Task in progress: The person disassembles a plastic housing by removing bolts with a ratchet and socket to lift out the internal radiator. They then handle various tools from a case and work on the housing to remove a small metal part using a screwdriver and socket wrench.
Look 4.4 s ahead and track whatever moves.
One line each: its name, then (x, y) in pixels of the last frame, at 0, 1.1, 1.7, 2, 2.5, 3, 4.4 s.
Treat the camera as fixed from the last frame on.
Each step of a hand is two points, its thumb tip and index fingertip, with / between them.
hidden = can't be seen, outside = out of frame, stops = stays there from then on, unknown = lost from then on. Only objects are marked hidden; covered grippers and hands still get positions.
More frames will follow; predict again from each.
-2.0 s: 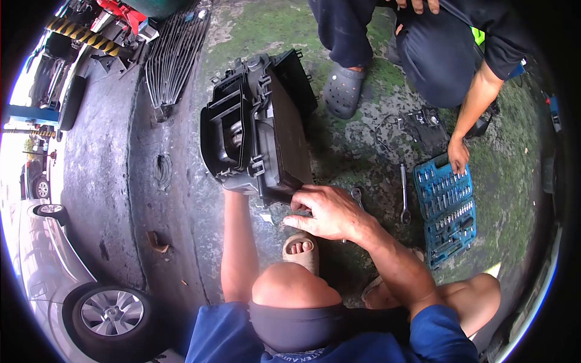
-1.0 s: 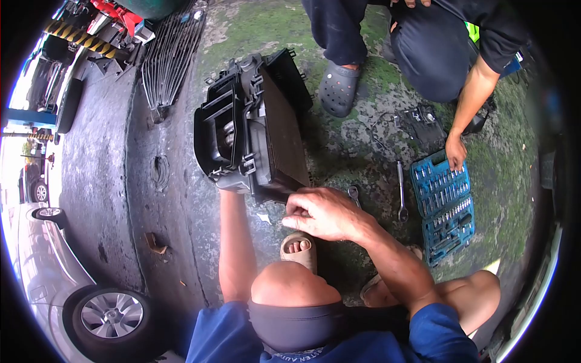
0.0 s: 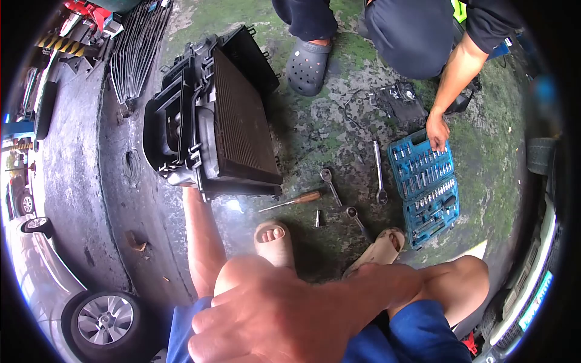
black plastic housing with radiator core: (213, 118) (227, 114) (221, 110) (220, 113) (222, 110) (251, 104) (230, 128)
left hand: (167, 134)/(183, 119) (176, 138)/(200, 121) (197, 142)/(199, 128) (201, 140)/(207, 138) (154, 160)/(142, 137) (410, 303)/(455, 269) (163, 82)/(172, 73)
right hand: outside (190, 196)/(201, 125) (237, 155)/(263, 94) (234, 154)/(259, 95) (239, 154)/(266, 96) (226, 154)/(271, 91) (183, 212)/(216, 147)

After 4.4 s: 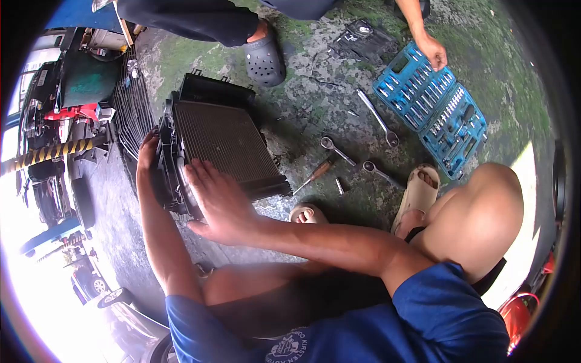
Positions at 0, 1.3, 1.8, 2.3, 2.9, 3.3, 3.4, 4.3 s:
right hand: (193, 219)/(192, 165) (256, 202)/(264, 164) (216, 197)/(221, 179) (248, 189)/(254, 164) (292, 174)/(292, 159) (296, 165)/(298, 158) stops

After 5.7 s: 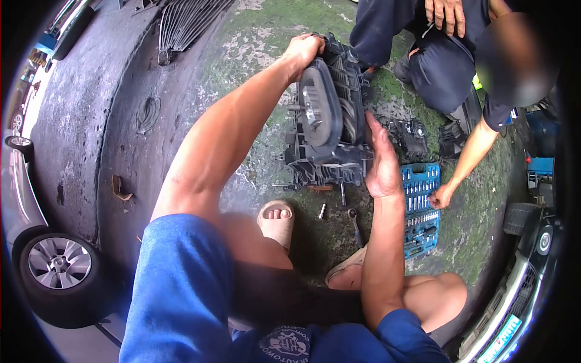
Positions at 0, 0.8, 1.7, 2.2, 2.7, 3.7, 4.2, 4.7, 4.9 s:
black plastic housing with radiator core: (329, 113) (294, 119) (307, 130) (286, 129) (286, 127) (288, 124) (284, 121) (287, 126) (290, 134)
small socket bit: (293, 108) hidden (343, 152) hidden hidden hidden hidden hidden (337, 132)
left hand: (322, 48)/(323, 47) (342, 72)/(338, 66) (356, 99)/(348, 77) (324, 78)/(311, 66) (321, 71)/(307, 58) (323, 71)/(310, 64) stops
right hand: (376, 129)/(365, 114) (347, 139)/(329, 131) (338, 151)/(351, 165) (324, 133)/(330, 141) (320, 129)/(330, 142) (317, 145)/(327, 150) (322, 126)/(334, 138) (329, 128)/(339, 135) (357, 144)/(363, 151)

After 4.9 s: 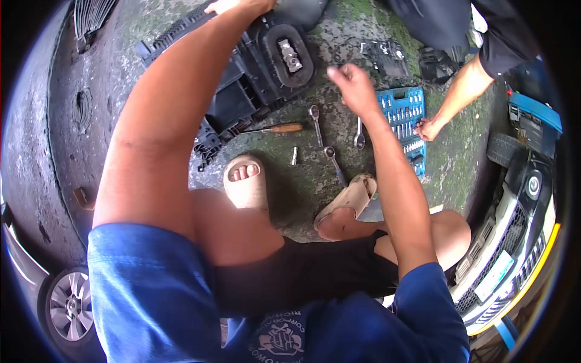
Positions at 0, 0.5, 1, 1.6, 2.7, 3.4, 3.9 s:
black plastic housing with radiator core: (234, 77) (236, 78) (235, 74) (241, 64) (225, 60) (218, 62) (210, 66)
small silver ratchet: (317, 125) (316, 125) (331, 124) (323, 136) stops
ratchet with dark blue handle: (336, 165) (336, 165) (336, 165) (336, 163) (323, 86) (287, 96) (324, 90)
left hand: outside (285, 56)/(289, 29) (291, 67)/(294, 54) (287, 65)/(295, 55) (254, 62)/(268, 30) (236, 58)/(249, 29) (231, 58)/(244, 31)
right hand: (325, 75)/(333, 81) (308, 121)/(319, 118) (331, 119)/(329, 120) (335, 167)/(339, 163) (321, 69)/(317, 75) (277, 96)/(286, 93) (320, 80)/(318, 89)

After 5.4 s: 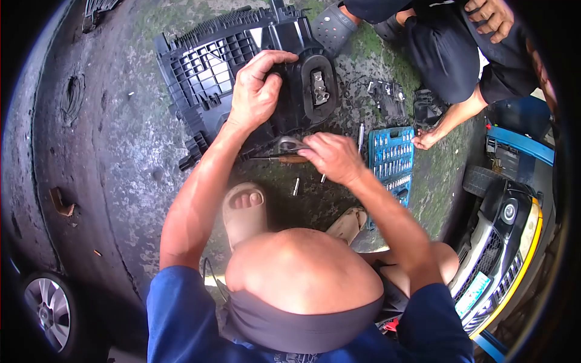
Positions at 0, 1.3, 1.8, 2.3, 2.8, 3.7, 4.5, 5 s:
black plastic housing with radiator core: (245, 82) (246, 83) (247, 82) (250, 80) (242, 79) (261, 87) (268, 91) (268, 90)
ratchet with dark blue handle: (310, 149) (324, 123) (361, 132) (338, 159) (329, 165) (328, 161) (335, 171) (335, 171)
small socket bit: (323, 96) (323, 96) (323, 96) (323, 96) hidden hidden (345, 137) (343, 141)
left hand: (272, 78)/(293, 57) (277, 83)/(299, 62) (295, 92)/(314, 74) (317, 105)/(328, 83) (310, 99)/(319, 50) (312, 96)/(323, 51) (251, 89)/(243, 53) (249, 90)/(244, 52)
right hand: (302, 152)/(309, 144) (321, 110)/(314, 123) (365, 117)/(355, 125) (328, 144)/(340, 143) (316, 92)/(326, 105) (315, 157)/(314, 163) (334, 144)/(334, 145) (339, 103)/(341, 100)

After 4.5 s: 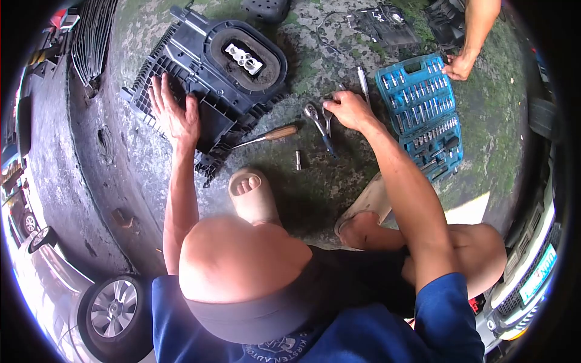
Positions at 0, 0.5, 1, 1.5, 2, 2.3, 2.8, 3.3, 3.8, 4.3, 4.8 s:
black plastic housing with radiator core: (207, 86) (206, 86) (198, 89) (193, 91) (208, 94) stops
left hand: (190, 94)/(164, 73) (189, 95)/(164, 73) (189, 94)/(163, 74) (189, 96)/(163, 74) (177, 101)/(163, 77) (107, 165)/(102, 141) (151, 206)/(148, 191) (178, 184)/(170, 165) stops
right hand: (325, 102)/(333, 103) (259, 64)/(270, 58) (243, 56)/(252, 50) (238, 56)/(256, 52) (345, 30)/(362, 29) (287, 17)/(299, 17) (334, 27)/(339, 18) (326, 19)/(332, 10) (330, 16)/(335, 9) (337, 19)/(340, 15) (338, 38)/(336, 28)

